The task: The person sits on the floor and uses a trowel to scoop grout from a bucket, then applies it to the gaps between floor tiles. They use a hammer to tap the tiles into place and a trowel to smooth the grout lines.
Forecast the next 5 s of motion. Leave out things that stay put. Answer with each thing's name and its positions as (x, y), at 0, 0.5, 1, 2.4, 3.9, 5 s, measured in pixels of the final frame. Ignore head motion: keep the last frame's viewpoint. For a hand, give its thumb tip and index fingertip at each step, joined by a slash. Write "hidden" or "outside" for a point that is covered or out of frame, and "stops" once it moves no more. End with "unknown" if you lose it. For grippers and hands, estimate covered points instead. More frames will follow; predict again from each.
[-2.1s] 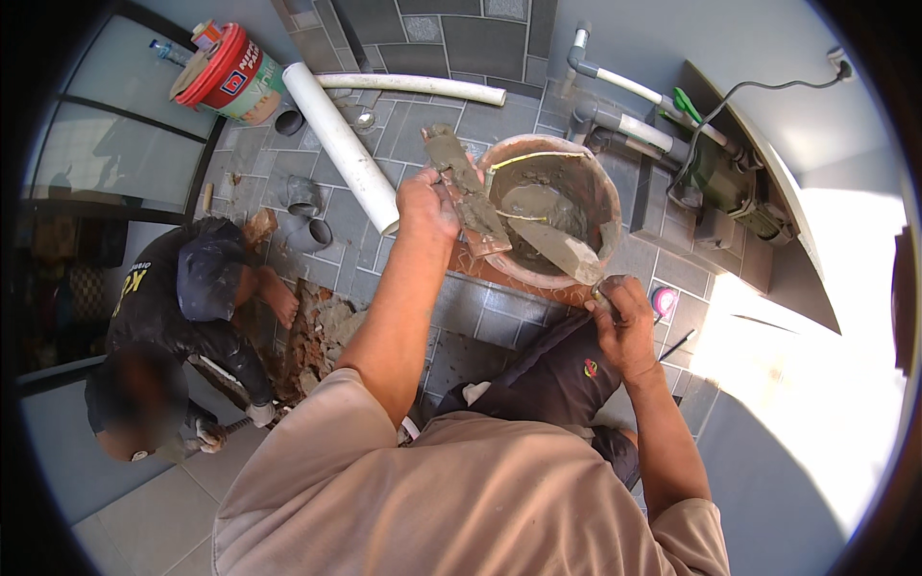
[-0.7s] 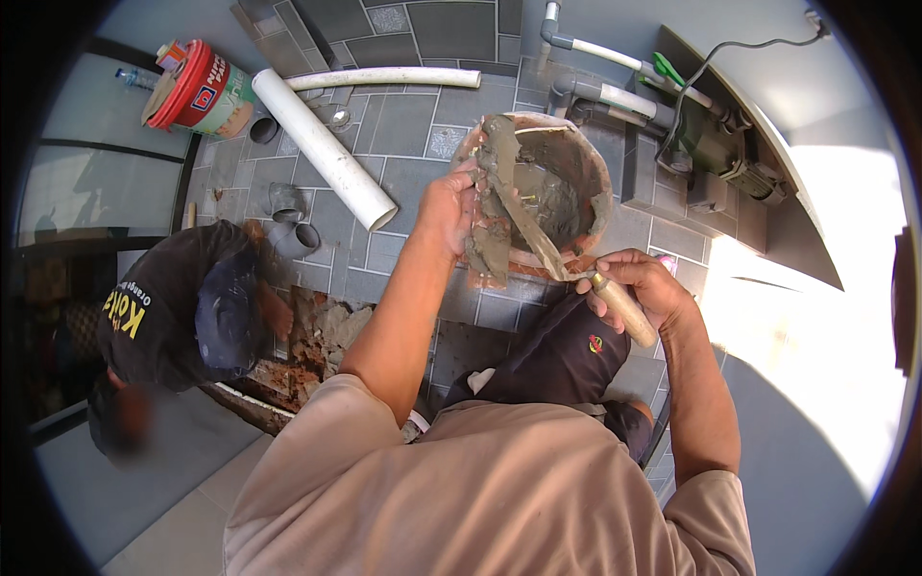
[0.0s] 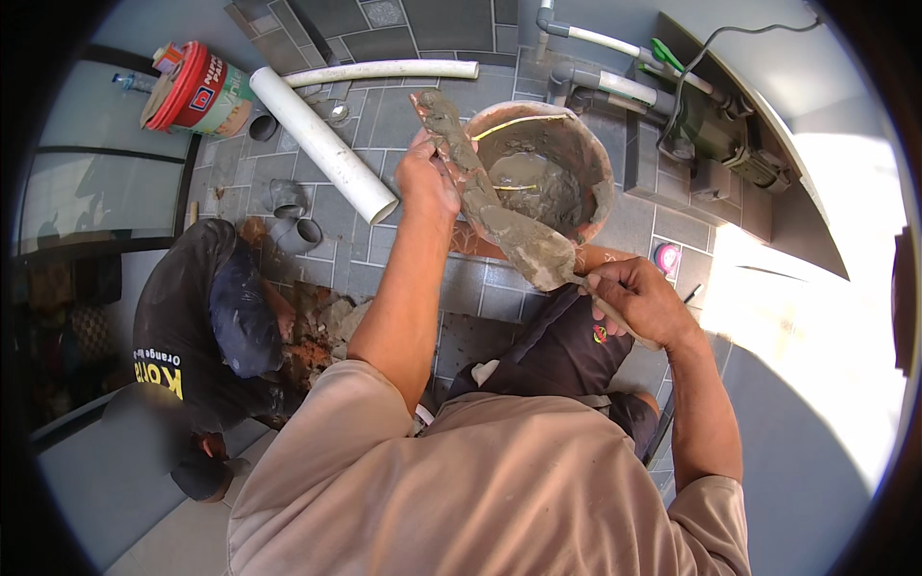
narrow tile strip: (458, 170) (460, 170) (691, 347) (629, 468) (632, 480) (633, 485)
trowel with wooden handle: (565, 274) (582, 229) (601, 243) hidden hidden hidden
left hand: (431, 141)/(441, 117) (430, 143)/(449, 120) (678, 290)/(684, 303) (690, 341)/(696, 334) (685, 347)/(704, 328) (687, 333)/(705, 319)
right hand: (594, 280)/(594, 304) (596, 227)/(578, 241) (722, 347)/(710, 302) (615, 477)/(612, 468) (621, 487)/(615, 484) (620, 478)/(616, 480)

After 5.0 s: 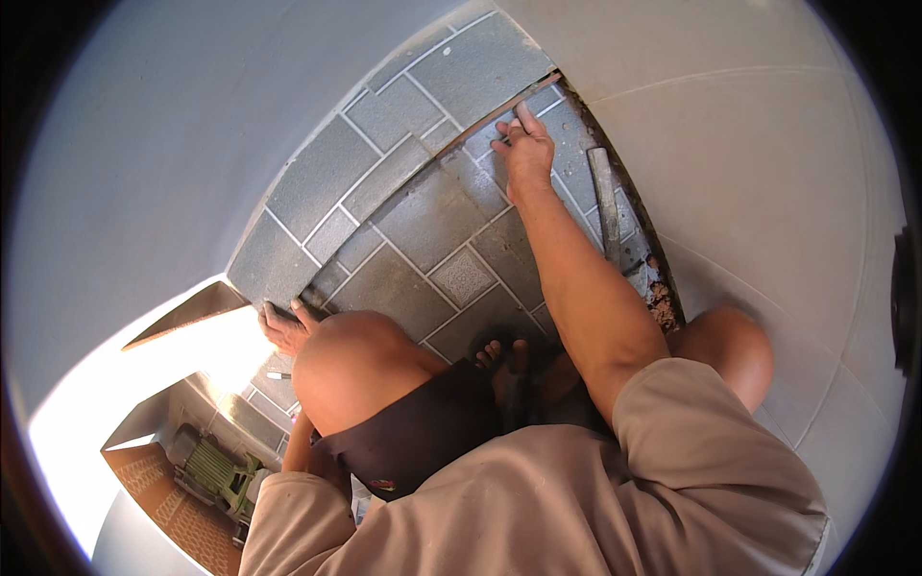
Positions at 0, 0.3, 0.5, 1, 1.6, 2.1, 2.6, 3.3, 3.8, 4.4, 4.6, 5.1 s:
hammer with wooden handle: (606, 209) (606, 209) (606, 209) (606, 209) (609, 224) (565, 232) (526, 225) (511, 188) (515, 188) (512, 193) (509, 190) (503, 193)
left hand: (293, 305)/(262, 308) (284, 304)/(258, 306) (283, 339)/(261, 340) (318, 338)/(323, 340) (315, 312)/(325, 315) (251, 173)/(256, 183) (454, 139)/(449, 67) unknown
right hand: (508, 121)/(515, 106) (509, 121)/(514, 106) (499, 117)/(512, 104) (537, 136)/(544, 132) (597, 249)/(618, 226) (543, 236)/(558, 213) (497, 232)/(521, 208) (478, 199)/(500, 180) stops

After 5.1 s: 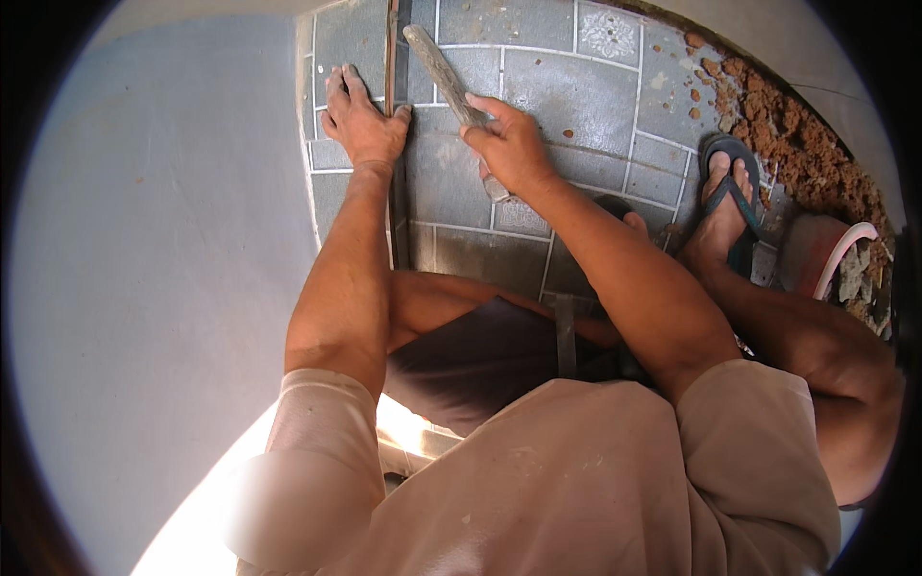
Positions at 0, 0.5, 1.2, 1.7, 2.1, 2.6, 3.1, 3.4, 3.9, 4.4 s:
hammer with wooden handle: (460, 105) (463, 94) (470, 80) (476, 86) (467, 97) (470, 90) (463, 90) (468, 83) (463, 106) (483, 115)
left hand: (406, 108)/(345, 68) (404, 111)/(346, 69) (403, 110)/(348, 69) (367, 95)/(353, 67) (396, 95)/(355, 64) (406, 107)/(353, 66) (406, 108)/(353, 67) (407, 109)/(353, 67) (406, 109)/(353, 67) (398, 101)/(354, 66)
right hand: (463, 129)/(469, 99) (467, 120)/(474, 91) (464, 116)/(470, 87) (475, 113)/(481, 83) (469, 127)/(476, 97) (465, 123)/(473, 94) (469, 113)/(476, 85) (470, 108)/(477, 80) (463, 135)/(469, 105) (480, 147)/(489, 116)

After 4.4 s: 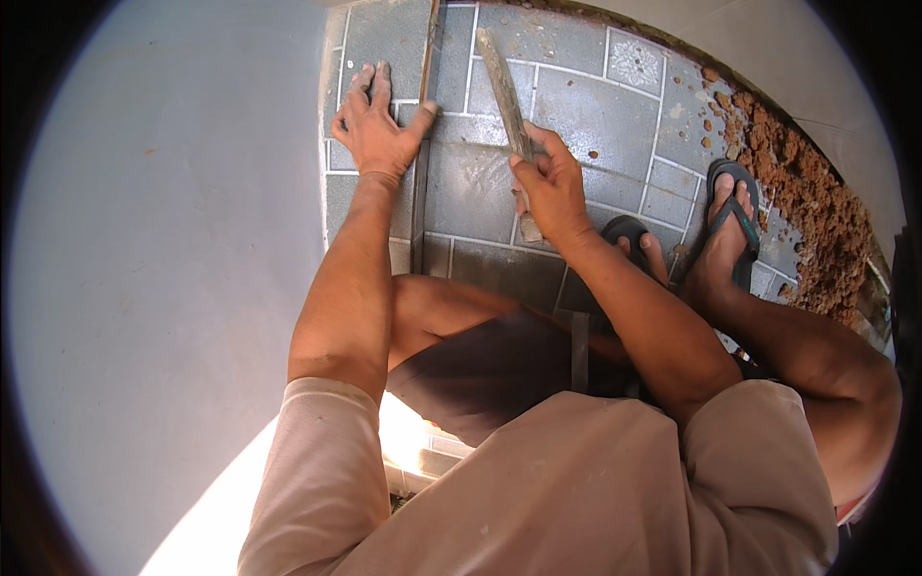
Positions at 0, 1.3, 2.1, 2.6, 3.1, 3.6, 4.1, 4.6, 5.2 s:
hammer with wooden handle: (514, 130) (499, 99) (497, 101) (498, 113) (507, 103) (520, 96) (498, 100) (565, 81) (578, 77)
left hand: (427, 107)/(385, 66) (435, 117)/(384, 65) (438, 116)/(389, 64) (436, 114)/(387, 63) (436, 114)/(386, 64) (436, 114)/(387, 64) (435, 114)/(386, 63) (425, 96)/(384, 64) (407, 96)/(381, 69)
right hand: (510, 161)/(518, 131) (497, 130)/(508, 95) (506, 133)/(511, 104) (509, 147)/(512, 115) (514, 135)/(520, 104) (512, 128)/(519, 96) (510, 122)/(517, 92) (586, 121)/(593, 92) (466, 40)/(459, 21)

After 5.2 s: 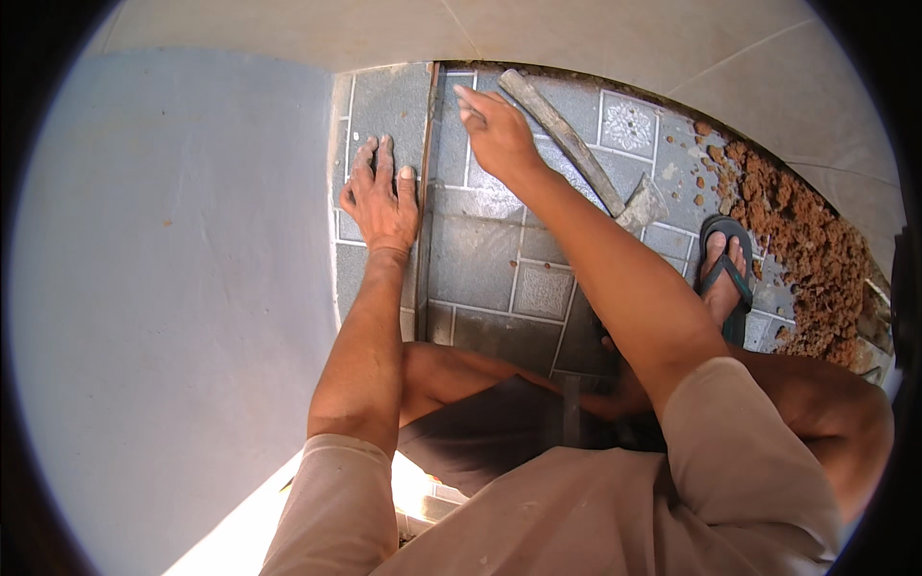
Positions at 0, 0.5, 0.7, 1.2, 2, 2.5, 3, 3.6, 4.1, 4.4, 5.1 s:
left hand: (410, 169)/(386, 140) (409, 169)/(387, 140) (408, 169)/(388, 139) (391, 171)/(381, 140) (370, 155)/(367, 145) (388, 203)/(369, 173) (435, 208)/(385, 160) (435, 207)/(390, 159) (443, 209)/(394, 158) (447, 193)/(392, 157) (387, 444)/(384, 433)
right hand: (465, 113)/(458, 91) (450, 106)/(435, 90) (455, 112)/(438, 96) (458, 193)/(452, 186) unknown

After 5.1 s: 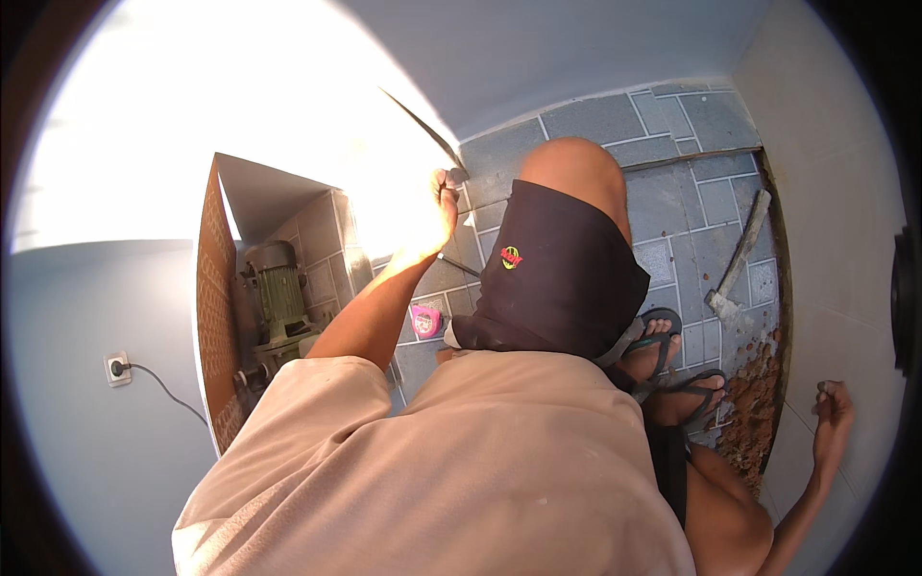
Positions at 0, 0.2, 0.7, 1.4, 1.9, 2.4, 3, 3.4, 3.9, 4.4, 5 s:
trowel with wooden handle: hidden hidden hidden hidden hidden (437, 506) (437, 506) (443, 481) (436, 470) (375, 447) (381, 419)
mortar bucket: hidden hidden hidden hidden (472, 430) (472, 430) (474, 424) (472, 393) (478, 387) (473, 404) (476, 410)
left hand: (443, 192)/(453, 185) (415, 259)/(399, 251) (442, 286)/(400, 269) (437, 286)/(396, 269) (411, 277)/(413, 276) (302, 474)/(327, 483) (377, 480)/(360, 467) (359, 430)/(351, 420) (358, 421)/(351, 416) (359, 442)/(350, 431) (366, 454)/(356, 443)
right hand: (823, 392)/(824, 398) (833, 343)/(836, 339) (847, 243)/(847, 231) (760, 222)/(755, 210) (639, 228)/(646, 214) (424, 410)/(412, 398) (413, 426)/(407, 420) (427, 491)/(415, 487) (440, 483)/(419, 457) (419, 442)/(385, 442) (400, 398)/(381, 403)

